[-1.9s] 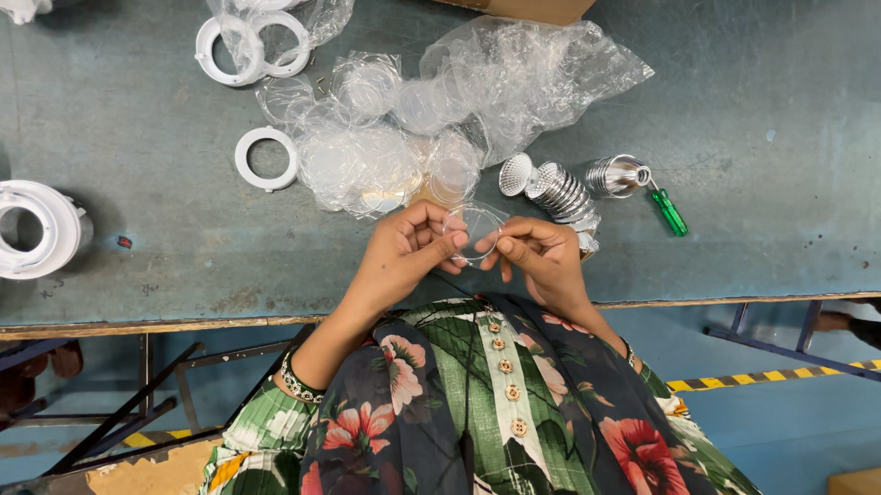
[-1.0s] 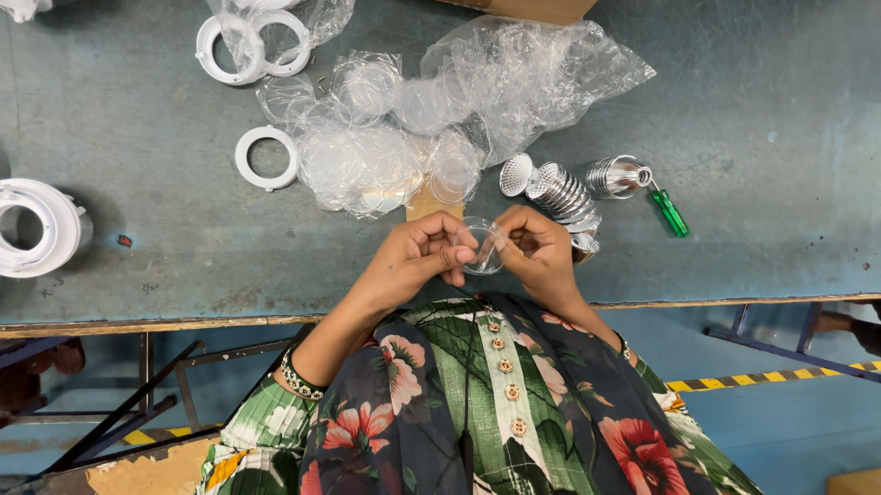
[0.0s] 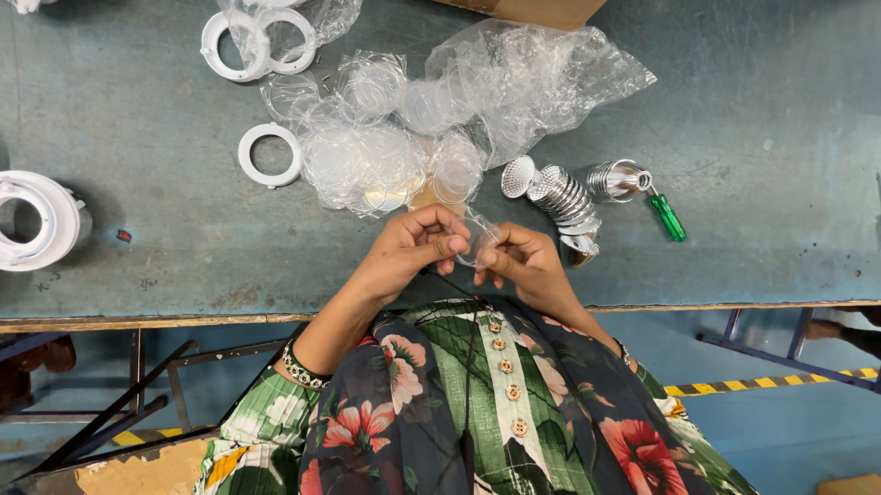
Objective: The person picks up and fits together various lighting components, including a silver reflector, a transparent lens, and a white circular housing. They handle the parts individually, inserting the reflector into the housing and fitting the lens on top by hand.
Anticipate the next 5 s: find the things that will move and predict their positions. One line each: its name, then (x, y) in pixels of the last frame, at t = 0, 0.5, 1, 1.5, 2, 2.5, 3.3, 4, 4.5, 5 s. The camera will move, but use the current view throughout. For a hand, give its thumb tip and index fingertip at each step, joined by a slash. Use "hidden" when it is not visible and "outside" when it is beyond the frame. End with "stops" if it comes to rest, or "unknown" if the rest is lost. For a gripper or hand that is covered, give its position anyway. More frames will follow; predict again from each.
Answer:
clear round lens: (475, 243) (484, 233) (472, 241) (477, 257) (474, 237) (477, 233) (476, 237) (472, 230) (470, 234) (402, 215)
clear protective film: (478, 238) (486, 229) (475, 239) (491, 254) (503, 240) (516, 227) (486, 221) stops
left hand: (459, 243)/(462, 238) (458, 239)/(461, 207) (476, 260)/(475, 212) (454, 242)/(480, 222) (447, 237)/(450, 235) (447, 237)/(448, 231) (453, 244)/(451, 238) (479, 259)/(461, 199) (454, 259)/(464, 203) (407, 236)/(417, 186)
right hand: (487, 256)/(481, 253) (493, 250)/(501, 245) (479, 259)/(486, 253) (518, 255)/(516, 257) (524, 244)/(519, 247) (549, 215)/(543, 223) (512, 228)/(496, 227) (490, 236)/(487, 234) (509, 228)/(502, 230) (516, 208)/(512, 204)

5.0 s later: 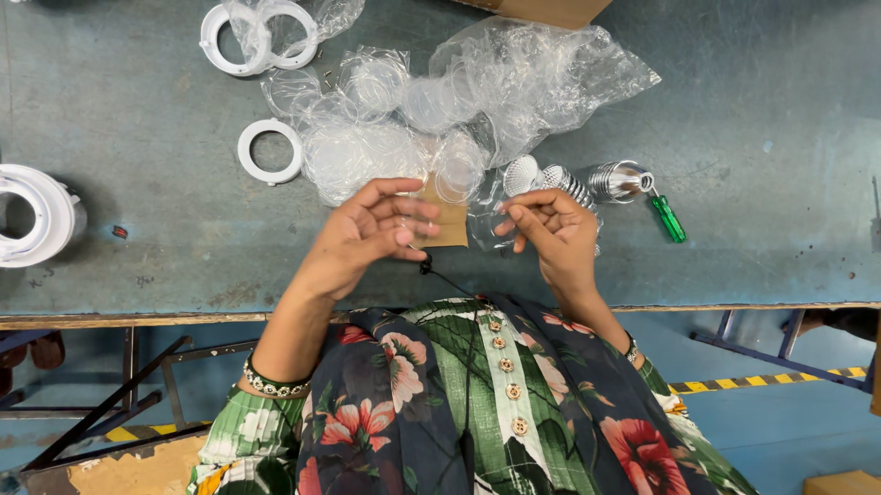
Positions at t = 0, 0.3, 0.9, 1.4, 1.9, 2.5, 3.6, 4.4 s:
clear round lens: (403, 214) (384, 203) (359, 217) (354, 217) (353, 217) (354, 222) (486, 242) (468, 241)
silver reflector cup: (520, 175) (520, 175) (520, 175) (520, 175) (520, 175) (520, 175) (482, 241) (465, 241)
clear protective film: (489, 224) (438, 160) hidden hidden hidden hidden hidden hidden
clear plastic bag of film scraps: (537, 81) (537, 81) (543, 65) (566, 77) (571, 81) (560, 92) stops
left hand: (408, 236)/(419, 185) (376, 219)/(381, 171) (351, 236)/(354, 185) (342, 236)/(353, 184) (342, 236)/(353, 185) (340, 240)/(350, 192) (487, 272)/(497, 217) (480, 269)/(485, 217)
right hand: (518, 209)/(513, 204) (452, 162)/(444, 142) (514, 239)/(521, 233) (596, 433)/(595, 431) (517, 184)/(526, 180) (516, 160)/(520, 145) (499, 258)/(502, 220) (497, 243)/(467, 224)

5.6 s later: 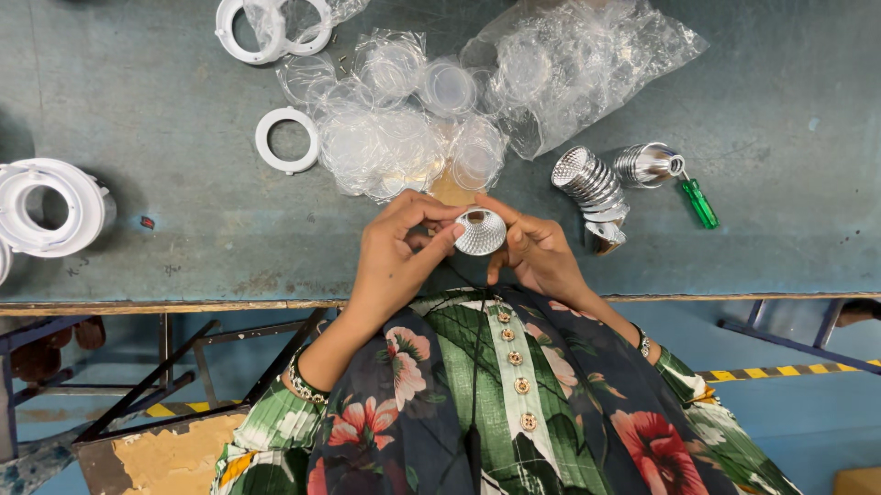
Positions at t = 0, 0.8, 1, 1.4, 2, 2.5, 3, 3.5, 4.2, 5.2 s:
clear round lens: (479, 232) (483, 228) (488, 215) (483, 215) (485, 222) (486, 223) (480, 230) (477, 225) (480, 207) (475, 199)
silver reflector cup: (479, 231) (483, 228) (488, 215) (483, 215) (485, 222) (486, 223) (480, 230) (478, 225) (480, 207) (476, 199)
left hand: (457, 230)/(459, 211) (466, 235)/(464, 204) (470, 238)/(460, 194) (470, 232)/(466, 190) (473, 238)/(468, 194) (475, 242)/(470, 196) (466, 231)/(470, 203) (461, 225)/(465, 205) (474, 228)/(465, 184) (471, 223)/(461, 182)
right hand: (517, 228)/(489, 219) (502, 223)/(483, 198) (503, 213)/(485, 194) (504, 214)/(488, 190) (515, 206)/(480, 194) (505, 210)/(480, 196) (496, 220)/(476, 203) (501, 219)/(474, 194) (494, 219)/(486, 180) (485, 221)/(481, 174)

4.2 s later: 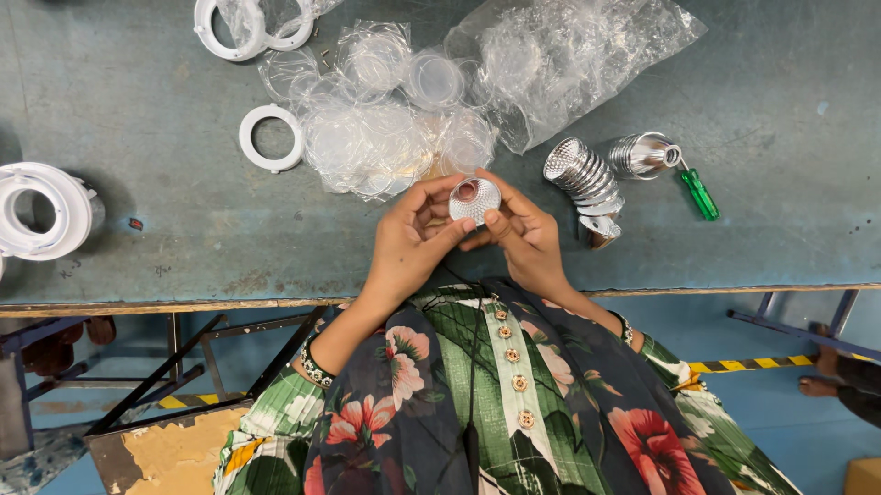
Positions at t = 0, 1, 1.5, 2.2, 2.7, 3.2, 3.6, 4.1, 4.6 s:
clear round lens: hidden hidden hidden hidden hidden hidden hidden (403, 140) (491, 208)
clear protective film: hidden hidden hidden hidden hidden hidden hidden (403, 140) (491, 205)
clear plastic bag of film scraps: (567, 63) (567, 63) (567, 63) (567, 63) (559, 45) (572, 46) (563, 49) stops
right hand: (489, 214)/(481, 174) (480, 216)/(476, 167) (600, 218)/(598, 186) (688, 162)/(728, 138) (542, 163)/(559, 111) (515, 145)/(539, 82) (531, 152)/(547, 103) (520, 201)/(514, 172) (525, 202)/(509, 202)

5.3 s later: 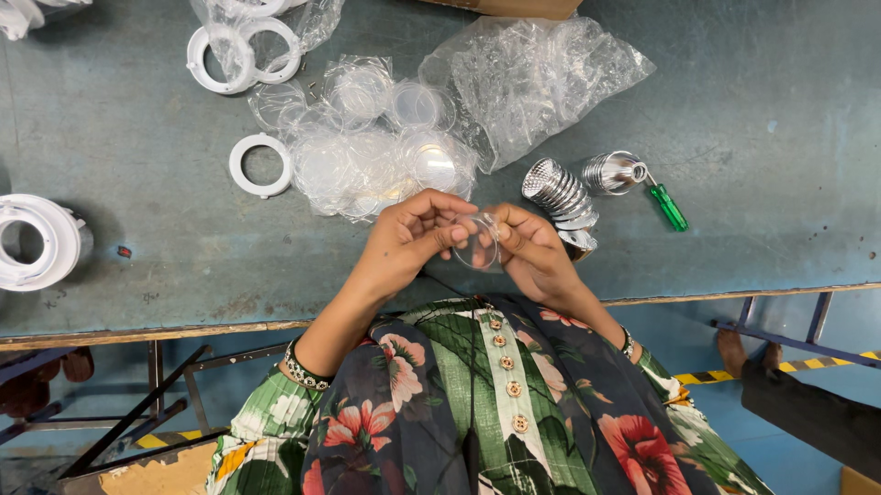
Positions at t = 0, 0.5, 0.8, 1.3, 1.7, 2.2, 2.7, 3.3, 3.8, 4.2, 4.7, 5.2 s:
clear round lens: (476, 242) (485, 225) (488, 223) (487, 226) (484, 224) (476, 231) (501, 207) (497, 204) (487, 211) (475, 216) (491, 231) (508, 213)
clear protective film: (478, 238) (485, 225) (487, 223) (486, 226) (482, 224) (473, 228) (463, 224) (429, 212) (459, 228) (466, 228) (478, 231) (464, 232)
left hand: (462, 231)/(470, 208) (467, 232)/(473, 201) (466, 235)/(476, 219) (465, 233)/(474, 226) (465, 234)/(468, 234) (466, 236)/(460, 233) (456, 234)/(450, 232) (421, 205)/(422, 194) (460, 237)/(463, 223) (463, 237)/(468, 226) (458, 239)/(466, 229) (441, 229)/(447, 220)
right hand: (504, 228)/(488, 230) (499, 223)/(490, 211) (503, 221)/(492, 214) (500, 224)/(490, 216) (494, 227)/(497, 201) (484, 240)/(480, 214) (523, 200)/(512, 204) (521, 199)/(510, 205) (512, 204)/(501, 206) (486, 228)/(478, 185) (520, 233)/(472, 212) (549, 211)/(488, 193)

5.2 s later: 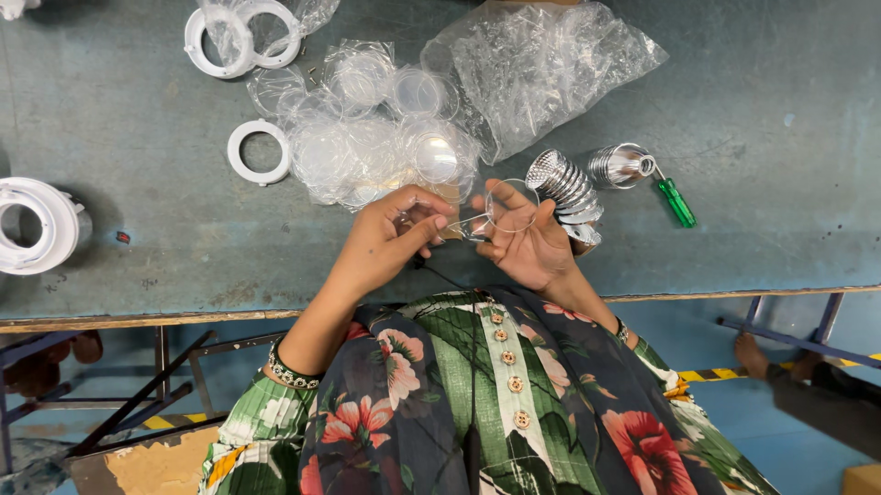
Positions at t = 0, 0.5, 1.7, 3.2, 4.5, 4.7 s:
clear round lens: (511, 205) (551, 194) (559, 241) (519, 258) (500, 227) (499, 227)
silver reflector cup: (630, 165) (630, 165) (630, 165) (669, 131) (499, 228) (498, 227)
clear protective film: (465, 224) (430, 124) hidden hidden hidden hidden
clear plastic bag of film scraps: (540, 71) (540, 71) (555, 60) (540, 64) stops
left hand: (443, 221)/(448, 212) (424, 146)/(438, 121) (544, 86)/(532, 55) (663, 137)/(688, 99) (484, 235)/(499, 197) (480, 228)/(501, 194)
right hand: (553, 203)/(491, 185) (594, 200)/(536, 169) (595, 261)/(539, 214) (515, 282)/(506, 233) (483, 266)/(505, 197) (485, 265)/(509, 192)

